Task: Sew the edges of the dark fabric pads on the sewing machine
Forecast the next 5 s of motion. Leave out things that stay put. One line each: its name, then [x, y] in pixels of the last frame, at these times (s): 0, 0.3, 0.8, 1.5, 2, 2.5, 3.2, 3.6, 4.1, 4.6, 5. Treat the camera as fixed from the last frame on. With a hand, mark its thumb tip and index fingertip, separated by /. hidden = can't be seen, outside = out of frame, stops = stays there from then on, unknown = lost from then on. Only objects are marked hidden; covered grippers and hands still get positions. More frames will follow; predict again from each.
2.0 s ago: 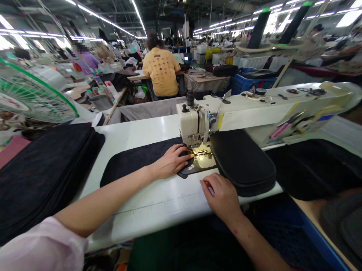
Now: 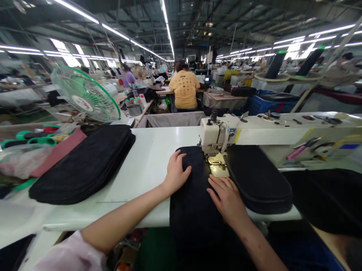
black suede-covered pad: [193, 197] [181, 202] [150, 183] [101, 152] stops
dark foam pad: [257, 173] [257, 173] [257, 173] [257, 173] [256, 170] [262, 185] [208, 199] [190, 204] [191, 193] hidden hidden
black suede fabric panel: [328, 199] [328, 199] [328, 199] [328, 199] [328, 199] [328, 199] outside [360, 195] outside [198, 229] [193, 195]
left hand: [188, 167]/[186, 157] [166, 186]/[162, 184] unknown
right hand: [210, 189]/[206, 182] [199, 197]/[195, 188] [238, 206]/[231, 196] [254, 190]/[250, 185] [254, 189]/[249, 185] [252, 222]/[247, 225] [305, 198]/[301, 198] [324, 193]/[323, 198] outside outside [223, 226]/[220, 225]

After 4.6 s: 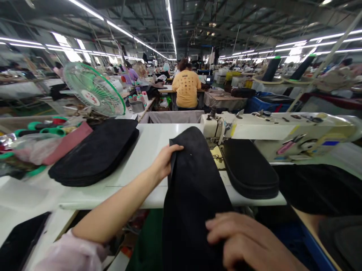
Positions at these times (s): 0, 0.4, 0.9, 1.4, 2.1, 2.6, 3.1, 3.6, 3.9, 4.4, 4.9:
black suede fabric panel: [195, 197] [191, 180] [193, 177] [195, 175] [194, 173] [193, 172] [193, 173] [193, 172] [190, 178] [187, 180] [191, 199]
left hand: [184, 150]/[186, 148] [181, 147]/[177, 146] [183, 148]/[179, 146] [185, 147]/[181, 145] [185, 144]/[181, 143] [186, 141]/[181, 141] [187, 142]/[182, 141] [187, 142]/[183, 142] [185, 142]/[181, 143] [186, 144]/[183, 143] [200, 157]/[203, 155]
right hand: [224, 235]/[216, 243] [216, 205]/[214, 204] [212, 209]/[214, 221] [207, 206]/[210, 222] [207, 204]/[212, 222] [209, 201]/[206, 217] [209, 200]/[206, 214] [210, 202]/[209, 213] [209, 208]/[210, 213] [211, 217]/[205, 212] [214, 240]/[205, 243]

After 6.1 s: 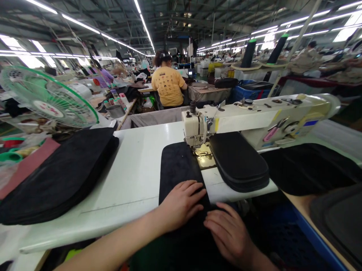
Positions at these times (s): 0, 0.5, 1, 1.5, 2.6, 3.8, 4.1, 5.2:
black suede fabric panel: [182, 188] [178, 162] [176, 148] [176, 145] [157, 165] [157, 159] [152, 177] [184, 196]
left hand: [202, 209]/[208, 195] [195, 174]/[200, 167] [188, 170]/[195, 169] [184, 167]/[193, 169] [193, 174]/[200, 168] [185, 164]/[195, 161] [189, 163]/[196, 159] [193, 167]/[192, 159]
right hand: [217, 226]/[205, 225] [202, 185]/[196, 188] [195, 174]/[190, 172] [196, 173]/[191, 168] [201, 181]/[197, 175] [201, 179]/[198, 175] [200, 179]/[198, 176] [205, 192]/[200, 187]

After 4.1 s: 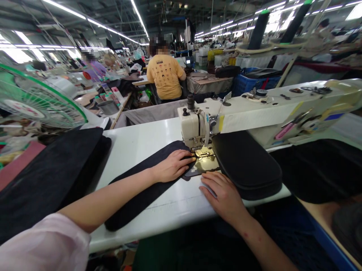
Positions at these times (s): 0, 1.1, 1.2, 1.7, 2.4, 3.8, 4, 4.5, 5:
black suede fabric panel: [147, 184] [184, 204] [183, 204] [186, 210] [189, 214] [180, 187] [177, 175] [174, 159] [172, 145]
left hand: [188, 167]/[196, 161] [194, 170]/[192, 160] [189, 174]/[187, 162] outside outside [199, 180]/[202, 170] [196, 170]/[197, 162] [197, 191]/[202, 186] [190, 162]/[194, 164]
right hand: [202, 187]/[200, 181] [208, 202]/[202, 196] [214, 217]/[213, 219] [216, 256]/[212, 245] outside/[216, 255] [213, 219]/[203, 220] [207, 198]/[201, 202] [204, 193]/[195, 184] [194, 169]/[190, 163]

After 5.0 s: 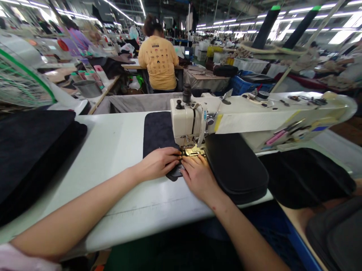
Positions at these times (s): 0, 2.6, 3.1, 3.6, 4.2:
black suede fabric panel: [160, 142] [152, 143] [156, 141] [157, 140] [154, 141]
gray foam pad: [342, 237] hidden hidden hidden [182, 207]
left hand: [178, 162]/[182, 163] [156, 168]/[163, 168] [156, 157]/[156, 158] [155, 161]/[157, 161] [157, 167]/[160, 170]

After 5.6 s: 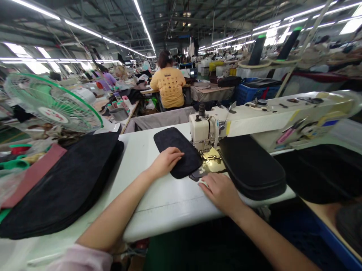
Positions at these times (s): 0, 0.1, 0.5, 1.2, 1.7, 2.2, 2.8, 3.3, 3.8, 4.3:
black suede fabric panel: [176, 151] [176, 151] [176, 151] [176, 155] [176, 153] [177, 150] [166, 165] [163, 170] [163, 163] [162, 203]
left hand: [182, 159]/[186, 159] [188, 162]/[193, 157] [192, 167]/[202, 164] [173, 144]/[168, 137] [191, 171]/[202, 170] [189, 170]/[200, 170] [196, 172]/[205, 166] [201, 180]/[209, 177] [194, 173]/[205, 171] [203, 168]/[206, 162]
right hand: [200, 181]/[203, 183] [210, 185]/[211, 189] [205, 182]/[202, 182] [185, 181]/[186, 167] [199, 185]/[196, 178] [212, 185]/[208, 178] stops

